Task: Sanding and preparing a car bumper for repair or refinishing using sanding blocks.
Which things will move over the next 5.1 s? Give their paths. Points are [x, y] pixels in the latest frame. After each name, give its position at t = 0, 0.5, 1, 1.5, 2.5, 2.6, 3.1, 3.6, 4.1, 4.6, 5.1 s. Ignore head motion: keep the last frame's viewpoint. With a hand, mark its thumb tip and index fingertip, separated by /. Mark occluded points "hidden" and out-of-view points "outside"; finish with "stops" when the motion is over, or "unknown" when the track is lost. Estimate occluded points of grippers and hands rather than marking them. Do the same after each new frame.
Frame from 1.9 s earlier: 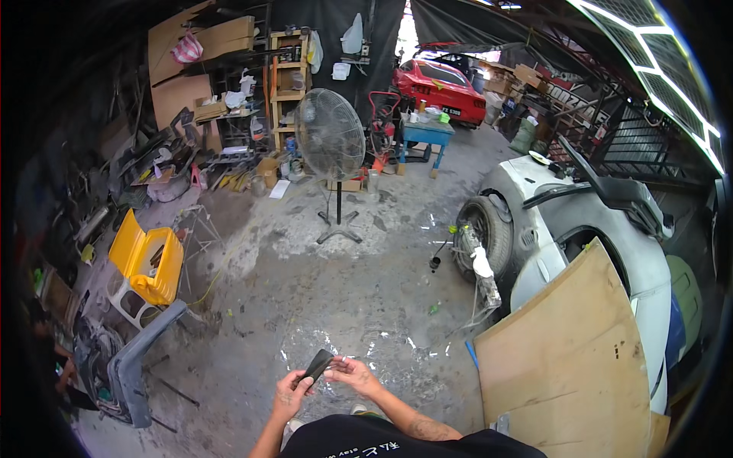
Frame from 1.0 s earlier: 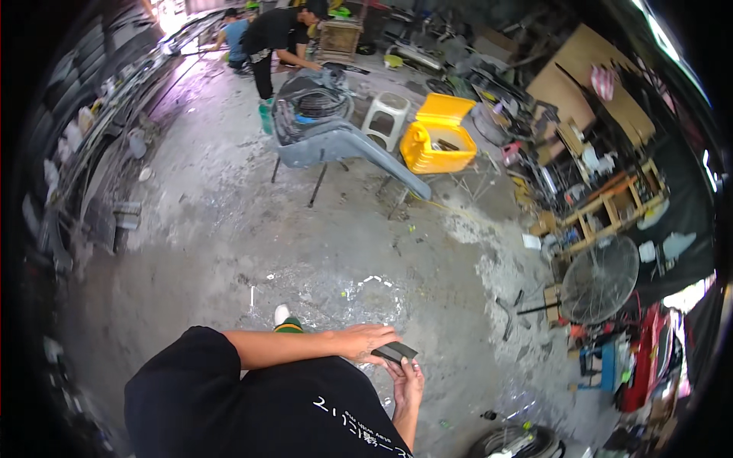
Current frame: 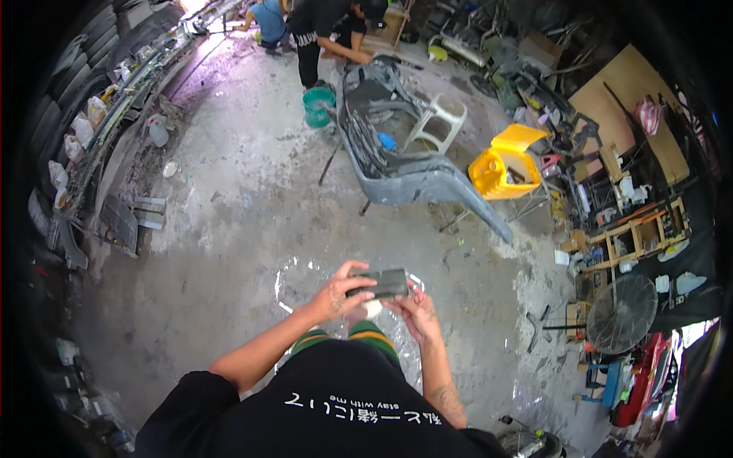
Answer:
dark sanding block with sandpaper: [380, 283] [376, 207] [405, 169] [424, 150] [385, 140] [378, 140] [405, 118] [313, 129] [314, 98] [385, 81] [387, 87]
left hand: [368, 296]/[374, 283] [372, 217]/[373, 204] [397, 180]/[400, 167] [420, 156]/[427, 133] [387, 142]/[383, 136] [381, 143]/[377, 136] [406, 108]/[405, 113] [316, 118]/[316, 122] [317, 92]/[318, 94] [385, 86]/[389, 83] [385, 89]/[389, 90]
right hand: [398, 295]/[399, 276] [393, 215]/[388, 200] [411, 173]/[411, 170] [425, 150]/[427, 148] [494, 182]/[489, 182] [489, 182]/[483, 183] [455, 107]/[445, 114] [402, 103]/[408, 106] [397, 117]/[409, 103] [410, 119]/[413, 120] [413, 119]/[413, 123]

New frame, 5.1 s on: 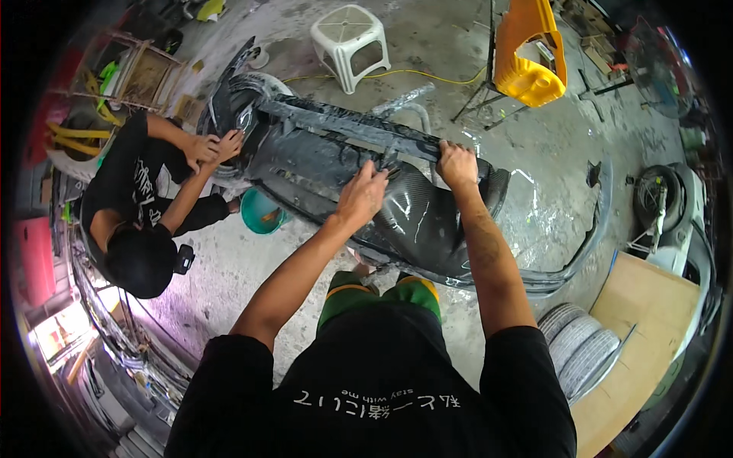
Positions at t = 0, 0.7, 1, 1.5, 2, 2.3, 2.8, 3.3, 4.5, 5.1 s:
dark sanding block with sandpaper: [379, 169] [391, 163] [389, 162] [389, 163] [397, 160] [390, 163] [395, 156] [398, 157] [393, 162] [400, 160]
left hand: [387, 180]/[385, 169] [396, 171]/[396, 165] [394, 170]/[396, 164] [395, 169]/[396, 164] [401, 169]/[401, 165] [391, 172]/[389, 171] [401, 166]/[401, 157] [400, 161]/[403, 152] [388, 172]/[392, 164] [395, 166]/[399, 158]
right hand: [444, 148]/[443, 147] [445, 156]/[441, 151] [441, 155]/[439, 150] [442, 154]/[439, 150] [442, 155]/[438, 151] [441, 154]/[437, 149] [437, 150]/[436, 149] [442, 146]/[444, 143] [447, 151]/[444, 147] [416, 174]/[424, 169]

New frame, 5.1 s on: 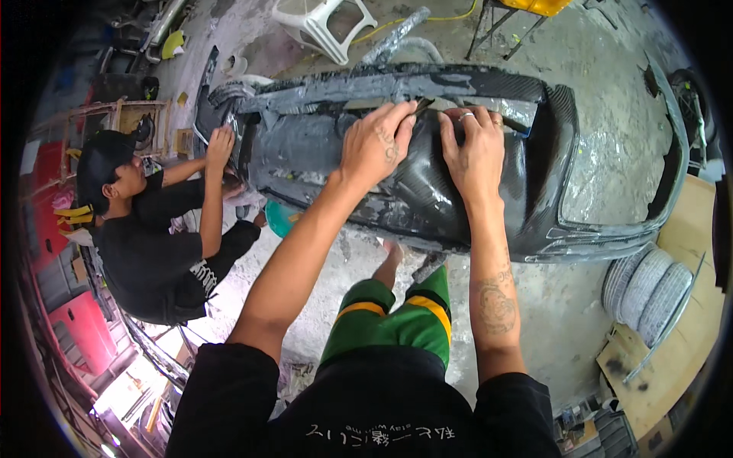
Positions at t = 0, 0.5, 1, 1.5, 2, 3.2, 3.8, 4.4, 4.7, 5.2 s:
dark sanding block with sandpaper: [415, 106] [423, 111] [399, 124] [339, 198] [298, 305] [316, 281] [316, 281] [331, 282] [338, 282] [353, 283]
gray carbon-fiber car bumper: [415, 166] [415, 166] [415, 166] [415, 166] [415, 166] [474, 185] [524, 206] [520, 196] [497, 188] [451, 159]
left hand: [411, 116]/[413, 104] [420, 119]/[420, 107] [405, 123]/[404, 108] [353, 191]/[347, 172] [297, 305]/[287, 298] [319, 272]/[298, 259] [333, 291]/[312, 264] [373, 262]/[349, 227] [364, 277]/[339, 245] [363, 295]/[341, 265]
right hand: [443, 119]/[453, 110] [450, 109]/[456, 124] [464, 272]/[475, 258] [514, 279]/[503, 267] [536, 217]/[512, 212] [623, 252]/[600, 224] [608, 225]/[604, 211] [609, 215]/[596, 201] [601, 211]/[583, 193] [587, 205]/[574, 198]

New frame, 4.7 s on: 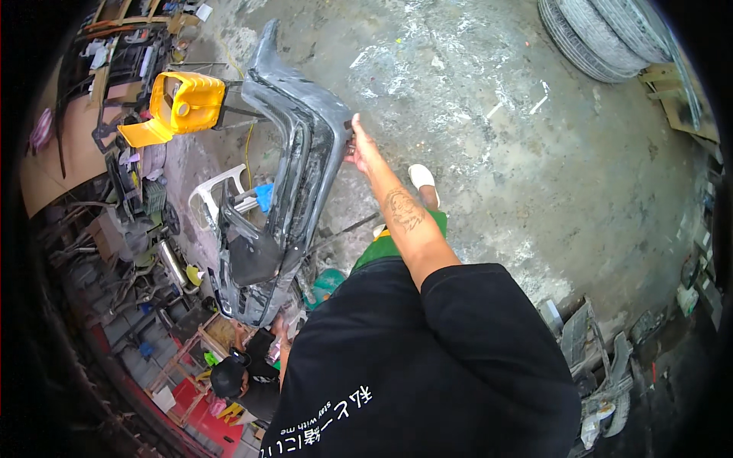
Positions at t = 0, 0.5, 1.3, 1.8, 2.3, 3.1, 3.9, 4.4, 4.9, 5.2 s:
dark sanding block with sandpaper: [305, 326] [304, 322] hidden hidden hidden hidden [265, 282] [223, 302] [220, 305] [219, 306]
gray carbon-fiber car bumper: [269, 240] [256, 250] [260, 239] [256, 225] [249, 215] [216, 225] [210, 268] [229, 222] stops
left hand: [296, 318]/[285, 312] [309, 324]/[296, 318] [273, 339]/[262, 349] [267, 339]/[259, 346] [269, 332]/[262, 345] [237, 341]/[241, 347] [257, 285]/[262, 274] [220, 308]/[222, 295] [214, 309]/[214, 298] [213, 310]/[213, 298]
right hand: [355, 113]/[340, 125] [357, 119]/[353, 127] [354, 77]/[342, 94] [339, 54]/[341, 71] [351, 47]/[369, 56] [384, 64]/[348, 44] [352, 133]/[330, 137] [315, 157]/[301, 172] [287, 189]/[293, 187] [299, 150]/[297, 183]

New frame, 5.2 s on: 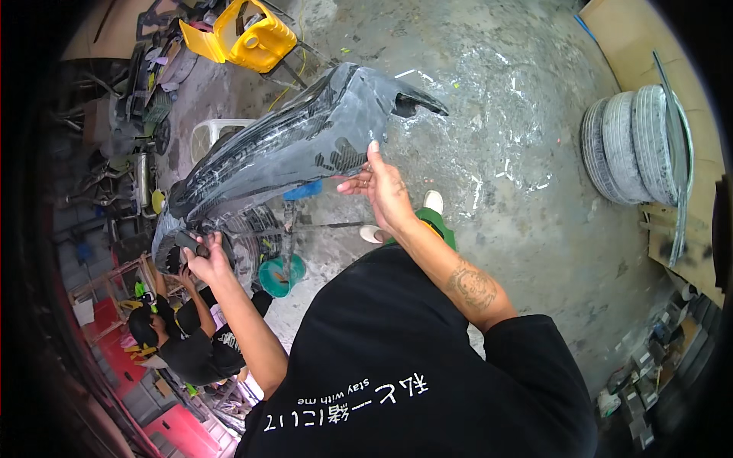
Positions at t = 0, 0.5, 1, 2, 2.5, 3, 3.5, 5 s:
dark sanding block with sandpaper: [191, 243] [191, 247] [193, 248] [196, 251] [204, 252] [223, 258] [287, 266] [225, 247]
gray carbon-fiber car bumper: [246, 166] [244, 163] [243, 162] [241, 167] [240, 175] [238, 191] [246, 218] [260, 217]
left hand: [184, 244]/[189, 232] [183, 245]/[189, 235] [185, 249]/[192, 238] [189, 250]/[196, 241] [194, 253]/[200, 243] [218, 259]/[223, 247] [275, 261]/[278, 252] [228, 253]/[224, 251]
right hand: [372, 142]/[350, 167] [351, 168]/[347, 173] [353, 169]/[342, 175] [354, 168]/[346, 177] [357, 167]/[355, 180] [365, 172]/[363, 175] [388, 156]/[381, 162] [402, 157]/[411, 146]

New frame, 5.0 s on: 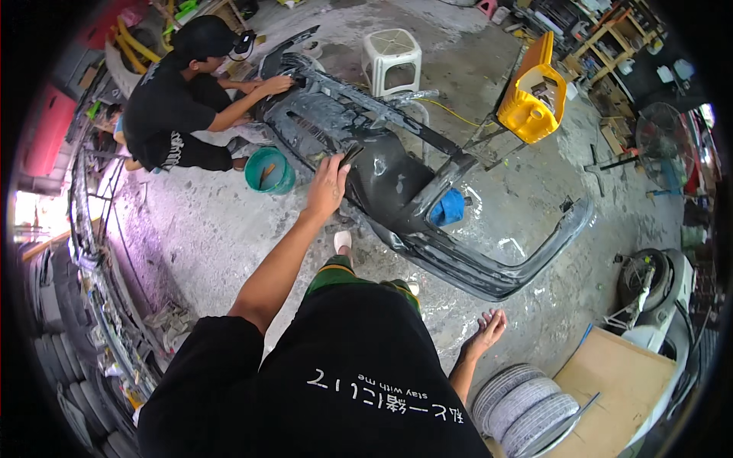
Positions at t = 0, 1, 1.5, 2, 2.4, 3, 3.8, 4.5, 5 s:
dark sanding block with sandpaper: [348, 157] [364, 126] [375, 128] [374, 132] [388, 132] [384, 129] [388, 130] [381, 132] [379, 136]
left hand: [344, 165]/[340, 155] [363, 133]/[365, 128] [368, 134]/[371, 131] [370, 136]/[375, 131] [382, 134]/[387, 129] [379, 135]/[384, 130] stops
right hand: [499, 309]/[500, 305] [430, 147]/[433, 142] [437, 148]/[436, 145] [398, 144]/[402, 146] [403, 143]/[400, 158] stops

